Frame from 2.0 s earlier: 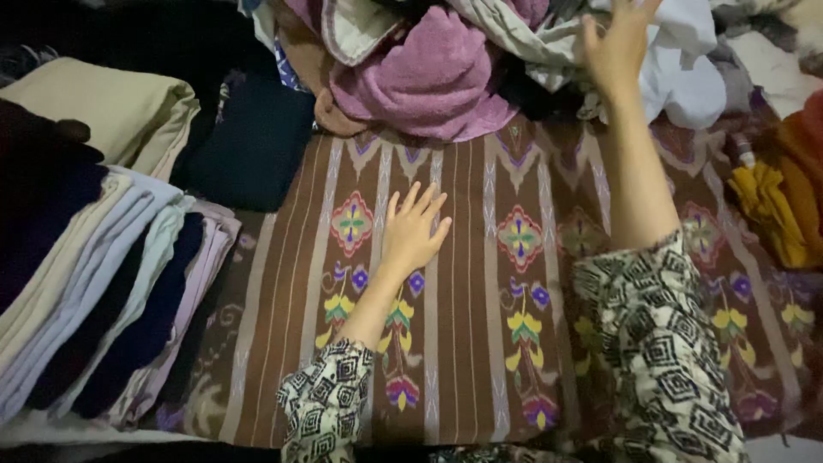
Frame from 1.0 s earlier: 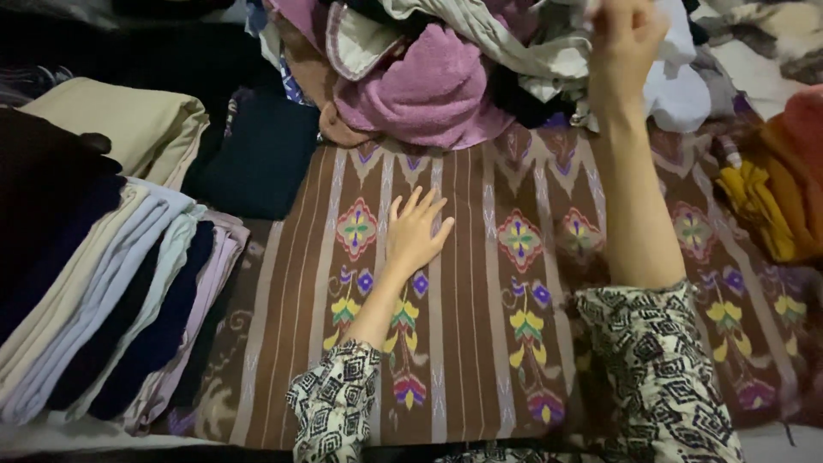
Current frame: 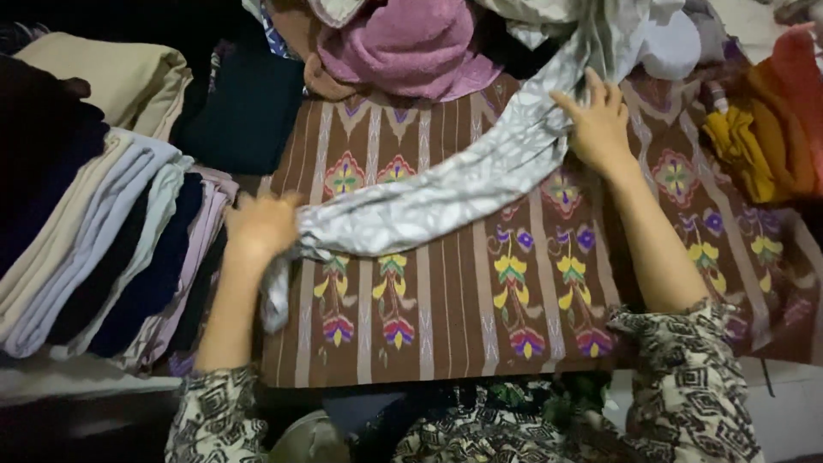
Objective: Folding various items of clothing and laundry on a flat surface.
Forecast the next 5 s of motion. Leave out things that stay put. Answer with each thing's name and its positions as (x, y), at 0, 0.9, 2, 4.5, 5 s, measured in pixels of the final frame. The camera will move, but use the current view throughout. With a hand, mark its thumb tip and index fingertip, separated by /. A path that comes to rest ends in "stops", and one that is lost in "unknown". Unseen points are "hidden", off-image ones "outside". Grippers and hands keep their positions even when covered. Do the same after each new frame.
grey and white patterned pillowcase: (457, 190) (457, 208) (512, 218) (496, 255) (496, 245)
left hand: (293, 218)/(292, 204) (520, 275)/(524, 222) (429, 215)/(431, 212) (208, 263)/(192, 243) (267, 188)/(257, 177)
right hand: (565, 143)/(554, 100) (535, 240)/(553, 242) (789, 167)/(781, 153) unknown

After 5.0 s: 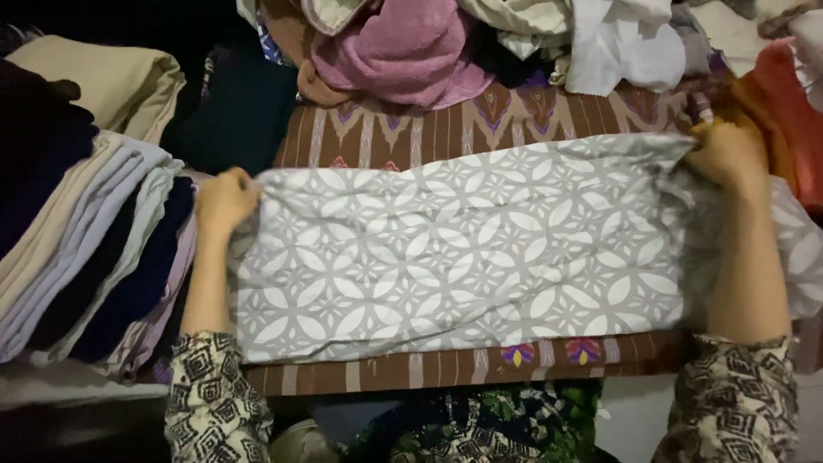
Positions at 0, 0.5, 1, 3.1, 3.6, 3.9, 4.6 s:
grey and white patterned pillowcase: (489, 247) (494, 213) (493, 205) (482, 279) (491, 271) (498, 274) (486, 274)
left hand: (259, 190)/(249, 179) (292, 177)/(269, 150) (303, 181)/(278, 153) (215, 320)/(170, 299) (479, 276)/(480, 241) (472, 246)/(474, 213) (384, 235)/(382, 204)
right hand: (693, 155)/(692, 135) (745, 82)/(743, 74) (762, 50)/(758, 43) outside (814, 155)/outside (620, 183)/(639, 157) (592, 209)/(603, 176)

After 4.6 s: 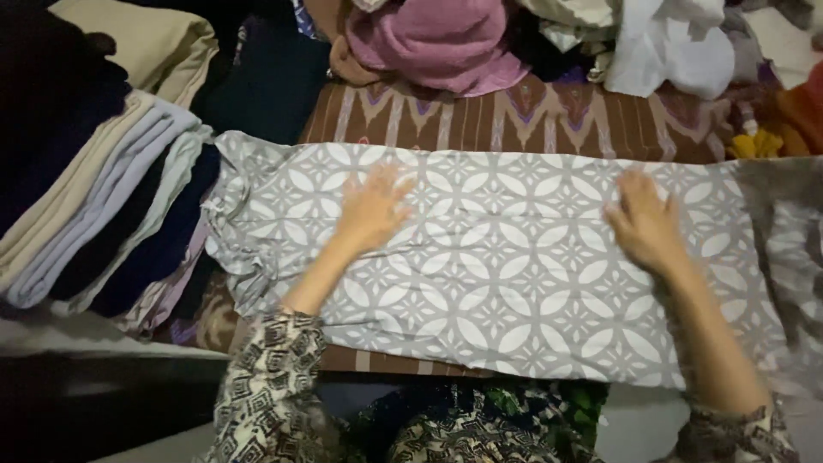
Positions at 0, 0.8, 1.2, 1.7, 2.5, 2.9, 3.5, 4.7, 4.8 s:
grey and white patterned pillowcase: (502, 260) (493, 255) (492, 254) (506, 267) (500, 224) (497, 228) (495, 227) (474, 225) (475, 230)
left hand: (404, 209)/(404, 178) (207, 310)/(157, 307) (149, 289)/(165, 274) (142, 244)/(152, 226) (311, 183)/(286, 162) (377, 214)/(370, 179) (264, 240)/(241, 222) (168, 197)/(130, 205) (166, 203)/(119, 199)

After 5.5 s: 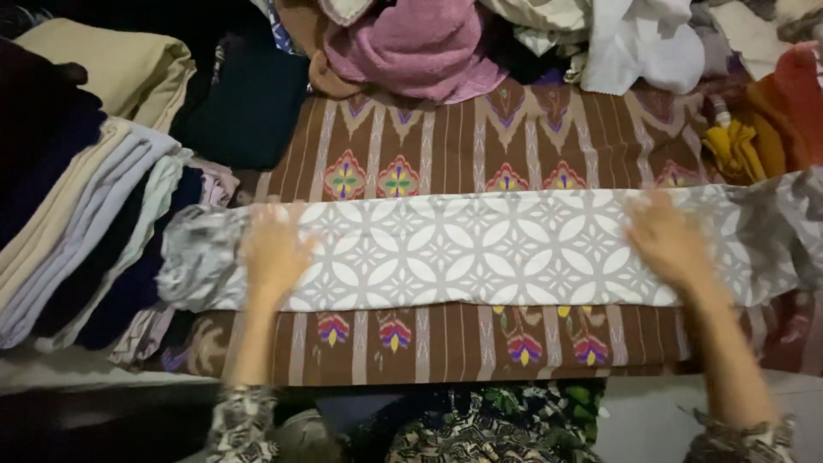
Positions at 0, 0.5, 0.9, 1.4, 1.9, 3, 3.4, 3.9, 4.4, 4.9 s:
grey and white patterned pillowcase: (489, 248) (494, 249) (497, 247) (531, 230) (594, 224) (503, 221) (526, 232) (524, 233) (518, 236) (445, 237)
left hand: (317, 239)/(302, 203) (296, 272)/(271, 248) (254, 283)/(240, 277) (495, 286)/(497, 272) (471, 229)/(452, 194) (507, 287)/(513, 265) (508, 245)/(515, 210) (475, 242)/(476, 205) (383, 232)/(376, 208) (299, 231)/(299, 195)
right hand: (619, 226)/(620, 198) (655, 221)/(673, 214) (454, 286)/(444, 242) (560, 214)/(543, 167) (680, 194)/(696, 158) (628, 198)/(627, 175) (676, 216)/(677, 193) (535, 233)/(541, 195) (602, 212)/(635, 174) (440, 260)/(444, 216)

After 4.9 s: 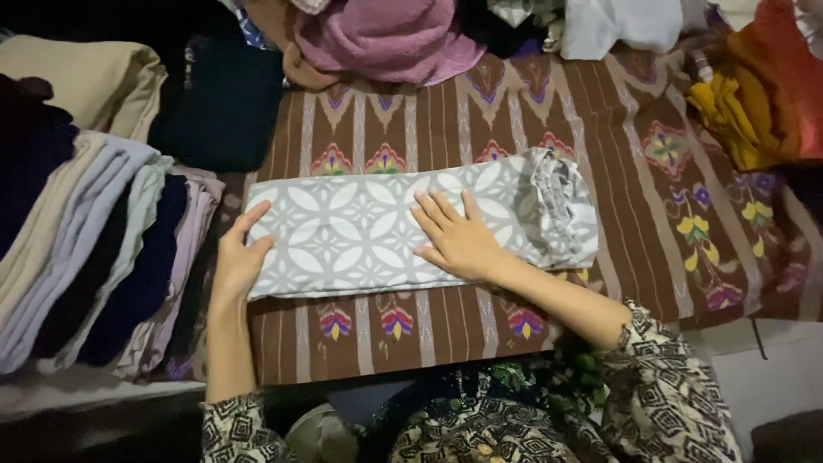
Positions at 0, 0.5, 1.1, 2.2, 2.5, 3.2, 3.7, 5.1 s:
grey and white patterned pillowcase: (422, 228) (485, 199) (500, 210) (356, 114) (331, 144) (415, 90) (642, 66) (675, 79)
left hand: (275, 238)/(271, 202) (484, 218)/(492, 176) (505, 232)/(503, 191) (344, 181)/(302, 151) (342, 201)/(294, 194) (402, 168)/(366, 124) (544, 144)/(538, 117) (528, 132)/(540, 124)
right hand: (420, 251)/(419, 207) (514, 173)/(528, 115) (520, 205)/(526, 174) (444, 101)/(441, 44) (415, 149)/(411, 120) (475, 92)/(526, 33) (679, 82)/(714, 51) (699, 41)/(696, 23)

